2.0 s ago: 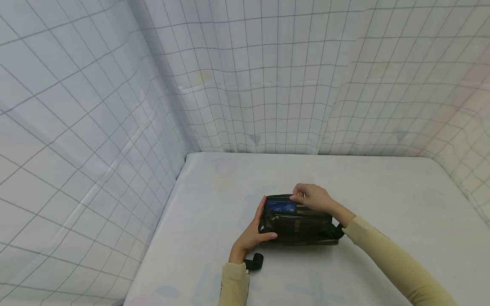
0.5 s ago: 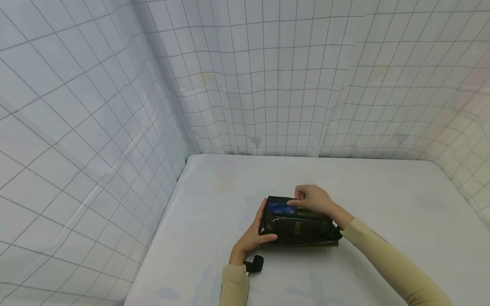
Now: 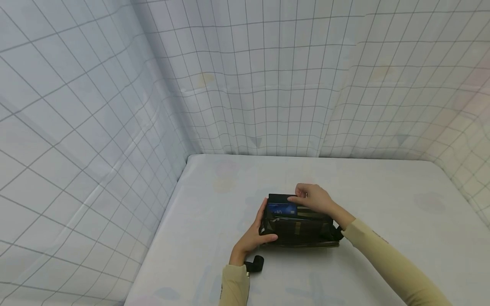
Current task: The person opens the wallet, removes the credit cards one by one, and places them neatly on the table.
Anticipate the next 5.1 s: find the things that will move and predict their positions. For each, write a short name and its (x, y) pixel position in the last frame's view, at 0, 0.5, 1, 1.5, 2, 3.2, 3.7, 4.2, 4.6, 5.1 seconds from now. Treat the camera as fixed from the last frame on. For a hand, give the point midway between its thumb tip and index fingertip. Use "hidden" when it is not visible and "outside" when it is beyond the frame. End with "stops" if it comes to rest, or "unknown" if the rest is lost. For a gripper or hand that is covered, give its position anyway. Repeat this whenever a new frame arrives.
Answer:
black card: (282, 199) (283, 198) (286, 194) (299, 183) (319, 187) (346, 209) stops
right hand: (286, 200) (287, 201) (289, 193) (301, 181) (321, 181) (346, 203) (347, 207) stops

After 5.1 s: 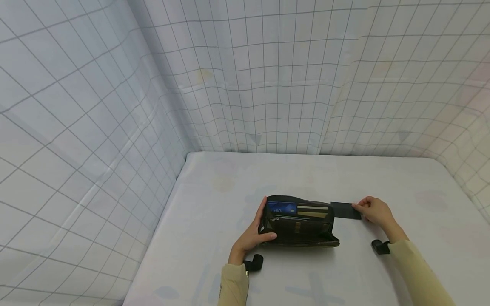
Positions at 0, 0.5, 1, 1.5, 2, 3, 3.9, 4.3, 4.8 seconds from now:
right hand: (349, 208) (349, 208) (342, 202) (313, 205) (309, 207) (314, 206) stops

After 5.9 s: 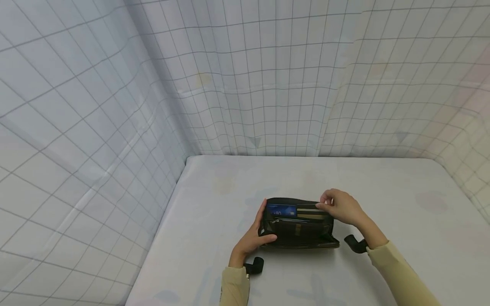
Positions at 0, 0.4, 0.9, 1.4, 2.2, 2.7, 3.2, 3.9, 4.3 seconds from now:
black card: hidden hidden hidden (312, 204) (313, 204) (314, 203) (315, 200) (318, 195) (322, 193)
right hand: (311, 205) (313, 205) (317, 210) (317, 208) (318, 208) (320, 207) (319, 202) (322, 195) (325, 191)

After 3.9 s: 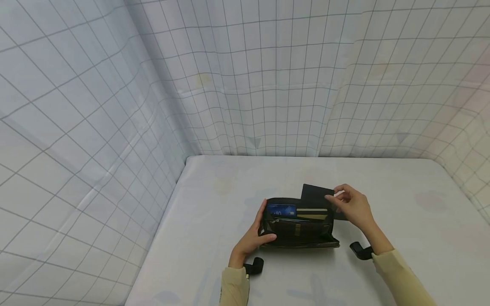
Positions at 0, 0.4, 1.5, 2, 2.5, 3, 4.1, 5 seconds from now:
black card: (318, 196) (322, 193) (344, 197) (354, 202) (364, 205) (369, 208) (374, 211) (374, 213)
right hand: (322, 196) (325, 192) (347, 192) (356, 195) (366, 198) (373, 203) (380, 207) (379, 212)

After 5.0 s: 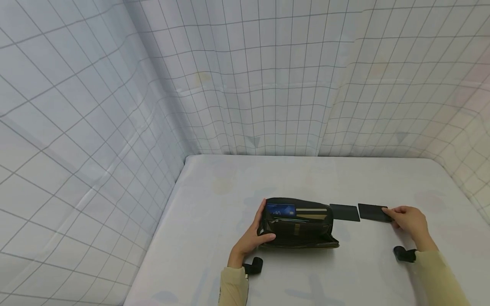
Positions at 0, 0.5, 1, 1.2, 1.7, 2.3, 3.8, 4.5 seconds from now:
right hand: (379, 212) (378, 214) (378, 214) (378, 214) (379, 214) (368, 207) (289, 208) (286, 210)

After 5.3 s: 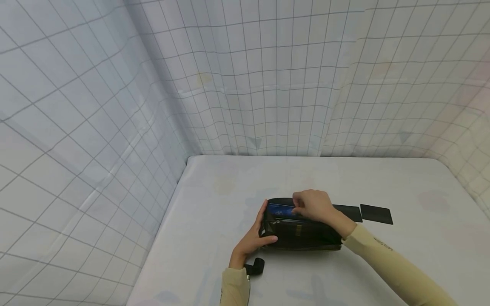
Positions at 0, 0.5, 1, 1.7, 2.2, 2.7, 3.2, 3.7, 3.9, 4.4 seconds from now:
blue credit card: (283, 210) (283, 208) (285, 206) (286, 203) (287, 206) (291, 203) (297, 197) (315, 189) (328, 187) (357, 190)
right hand: (288, 211) (290, 207) (290, 206) (289, 201) (290, 202) (291, 198) (299, 191) (316, 185) (329, 184) (360, 188)

